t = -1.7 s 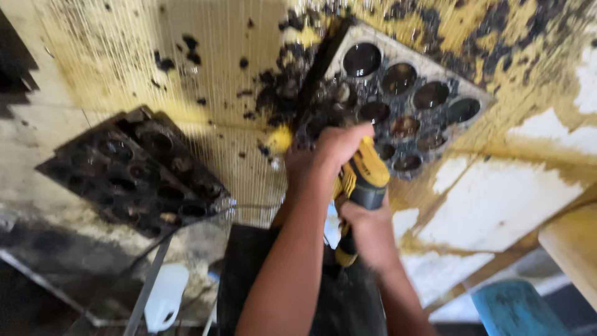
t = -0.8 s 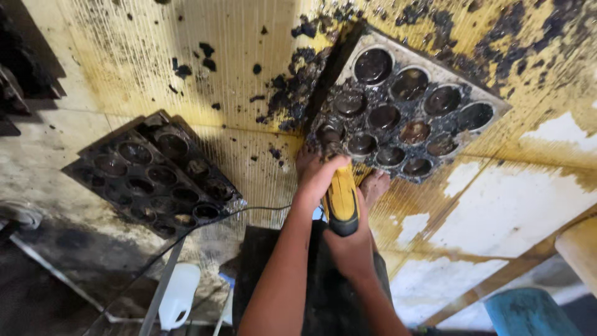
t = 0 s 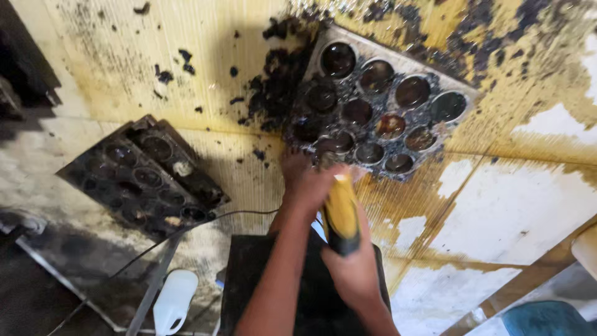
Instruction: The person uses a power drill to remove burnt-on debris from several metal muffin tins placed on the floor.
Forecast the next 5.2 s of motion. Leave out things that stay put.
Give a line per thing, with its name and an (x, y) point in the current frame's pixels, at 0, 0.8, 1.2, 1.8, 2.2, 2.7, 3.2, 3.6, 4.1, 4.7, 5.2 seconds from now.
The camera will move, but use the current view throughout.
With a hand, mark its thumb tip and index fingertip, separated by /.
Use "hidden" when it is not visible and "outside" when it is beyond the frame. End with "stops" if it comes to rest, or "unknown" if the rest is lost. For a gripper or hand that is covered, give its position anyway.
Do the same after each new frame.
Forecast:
yellow and black power drill: (341, 213) (371, 187) (377, 181) (378, 198) (417, 199) (409, 192) (408, 198) (404, 201) (408, 198) (401, 195) (406, 199)
left hand: (344, 166)/(341, 168) (378, 145)/(365, 159) (383, 144)/(376, 156) (389, 159)/(371, 173) (427, 164)/(412, 174) (417, 156)/(394, 171) (417, 161)/(398, 177) (423, 162)/(406, 170) (418, 156)/(399, 165) (406, 159)/(383, 172) (414, 164)/(395, 173)
right hand: (326, 245)/(351, 194) (353, 214)/(381, 170) (360, 212)/(395, 172) (360, 236)/(375, 215) (393, 229)/(406, 213) (388, 226)/(400, 207) (392, 229)/(401, 214) (387, 231)/(414, 203) (394, 227)/(413, 199) (390, 228)/(412, 193) (399, 234)/(425, 191)

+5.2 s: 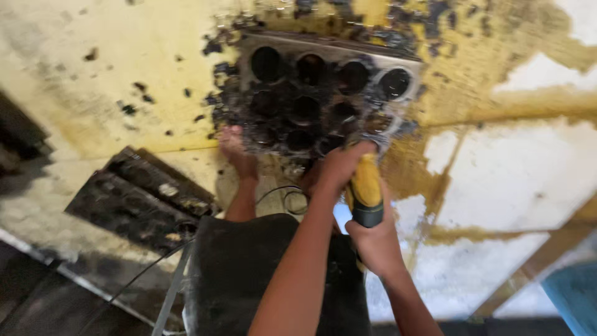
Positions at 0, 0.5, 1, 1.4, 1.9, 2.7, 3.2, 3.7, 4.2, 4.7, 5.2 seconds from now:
yellow and black power drill: (366, 187) (399, 192) (405, 185) (417, 187) (424, 199) (407, 189) (407, 190) (408, 195) (429, 159) (441, 147) (438, 166)
left hand: (370, 149)/(361, 160) (408, 155)/(397, 165) (407, 148)/(392, 163) (417, 148)/(390, 156) (426, 159)/(403, 173) (414, 147)/(393, 157) (416, 148)/(391, 161) (419, 149)/(398, 165) (438, 111)/(418, 132) (437, 105)/(421, 125) (445, 110)/(426, 131)
right hand: (357, 225)/(377, 178) (385, 226)/(409, 187) (388, 225)/(389, 216) (397, 222)/(399, 214) (401, 228)/(399, 223) (397, 222)/(401, 212) (395, 218)/(402, 206) (395, 224)/(401, 214) (413, 195)/(422, 180) (422, 193)/(420, 178) (427, 202)/(429, 192)

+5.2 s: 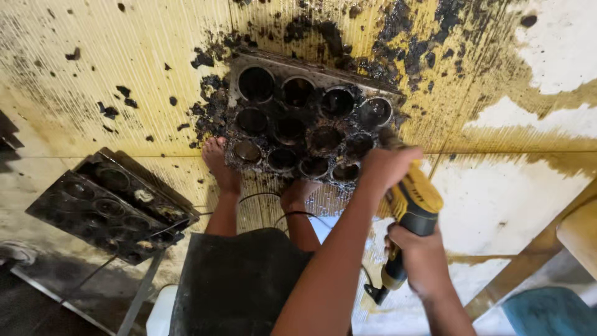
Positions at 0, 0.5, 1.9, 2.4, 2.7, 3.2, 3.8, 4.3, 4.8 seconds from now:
yellow and black power drill: (411, 196) (429, 184) (430, 174) (413, 177) (415, 183) (413, 180) (409, 187) (412, 181) (421, 173)
left hand: (421, 145)/(403, 161) (428, 133)/(404, 150) (428, 134)/(420, 147) (413, 137)/(409, 145) (413, 146)/(406, 155) (414, 141)/(409, 148) (414, 145)/(408, 154) (419, 143)/(409, 153) (423, 141)/(411, 154)
right hand: (399, 230)/(401, 220) (406, 216)/(405, 208) (412, 210)/(415, 200) (397, 212)/(409, 184) (395, 219)/(403, 199) (398, 217)/(406, 198) (393, 217)/(398, 208) (393, 215)/(396, 207) (396, 211)/(396, 208)

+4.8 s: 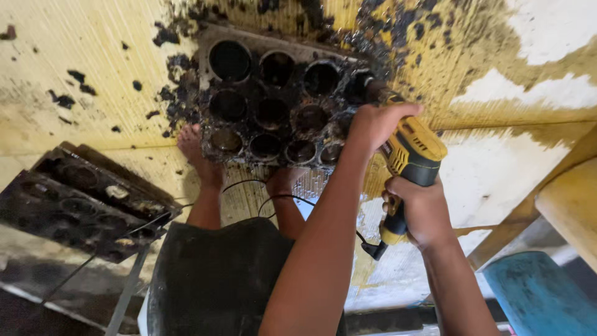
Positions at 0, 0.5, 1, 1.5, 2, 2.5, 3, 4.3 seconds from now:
yellow and black power drill: (412, 149) (403, 160) (411, 154) (367, 184) (374, 137) (373, 149) (371, 146) (325, 148)
burnt twelve-cup muffin tin: (290, 103) (290, 103) (291, 100) (287, 98) (286, 100) (288, 100) (284, 100) (278, 97)
left hand: (414, 116)/(401, 130) (409, 117)/(395, 130) (415, 116)/(397, 129) (370, 133)/(369, 130) (369, 105)/(368, 114) (374, 104)/(368, 119) (366, 101)/(363, 114) (325, 96)/(325, 111)
right hand: (388, 191)/(388, 188) (387, 192)/(388, 187) (391, 189)/(393, 182) (355, 224)/(369, 179) (355, 189)/(356, 175) (360, 193)/(358, 186) (352, 188)/(354, 175) (309, 181)/(312, 171)

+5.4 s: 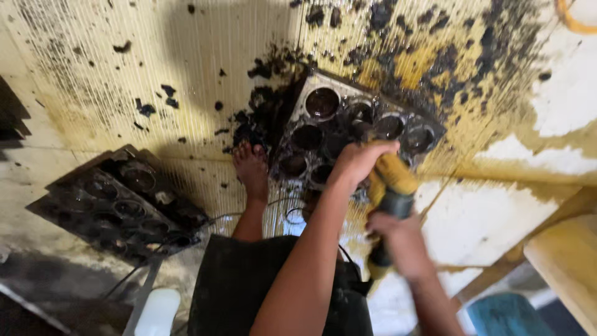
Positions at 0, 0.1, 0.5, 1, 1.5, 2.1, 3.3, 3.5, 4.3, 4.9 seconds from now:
yellow and black power drill: (392, 181) (405, 184) (358, 195) (356, 169) (366, 163) (370, 163) (414, 166) (415, 182) (417, 240) (439, 297)
burnt twelve-cup muffin tin with tan residue: (104, 213) (104, 213) (104, 213) (104, 213) (104, 213) (104, 213) (104, 213) (104, 213) (120, 225) (363, 143)
left hand: (396, 144)/(390, 152) (405, 141)/(400, 150) (362, 154)/(362, 158) (359, 136)/(357, 145) (365, 127)/(362, 137) (368, 131)/(359, 143) (351, 131)/(358, 151) (230, 189)/(220, 182) (119, 297)/(118, 283) (300, 125)/(292, 111)
right hand: (376, 217)/(377, 210) (385, 223)/(383, 215) (349, 236)/(364, 199) (338, 205)/(350, 183) (347, 206)/(356, 187) (347, 202)/(349, 198) (400, 199)/(400, 192) (299, 191)/(307, 183) (398, 267)/(391, 239) (423, 326)/(420, 304)

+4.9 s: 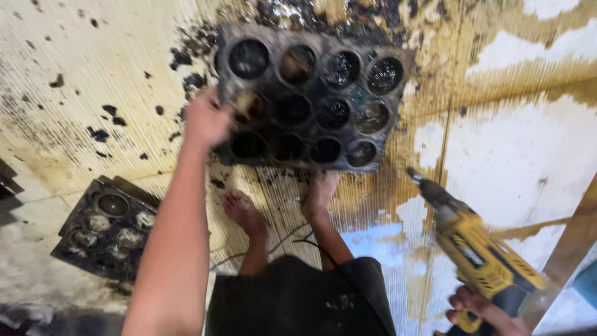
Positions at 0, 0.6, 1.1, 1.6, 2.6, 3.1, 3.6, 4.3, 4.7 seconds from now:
yellow and black power drill: (480, 257) (378, 221) (383, 213) (342, 213) (317, 227) (313, 210) (285, 225) (267, 205) (268, 202)
left hand: (234, 104)/(226, 93) (379, 185)/(372, 189) (388, 172)/(370, 187) (343, 177)/(332, 176) (315, 183)/(312, 188) (312, 172)/(310, 181) (272, 173)/(289, 175) (257, 160)/(261, 161) (264, 161)/(255, 164)
right hand: (470, 299)/(460, 273) (369, 253)/(391, 215) (368, 246)/(388, 214) (324, 252)/(355, 204) (302, 267)/(324, 213) (301, 249)/(321, 208) (273, 263)/(291, 203) (252, 245)/(269, 193) (257, 241)/(277, 187)

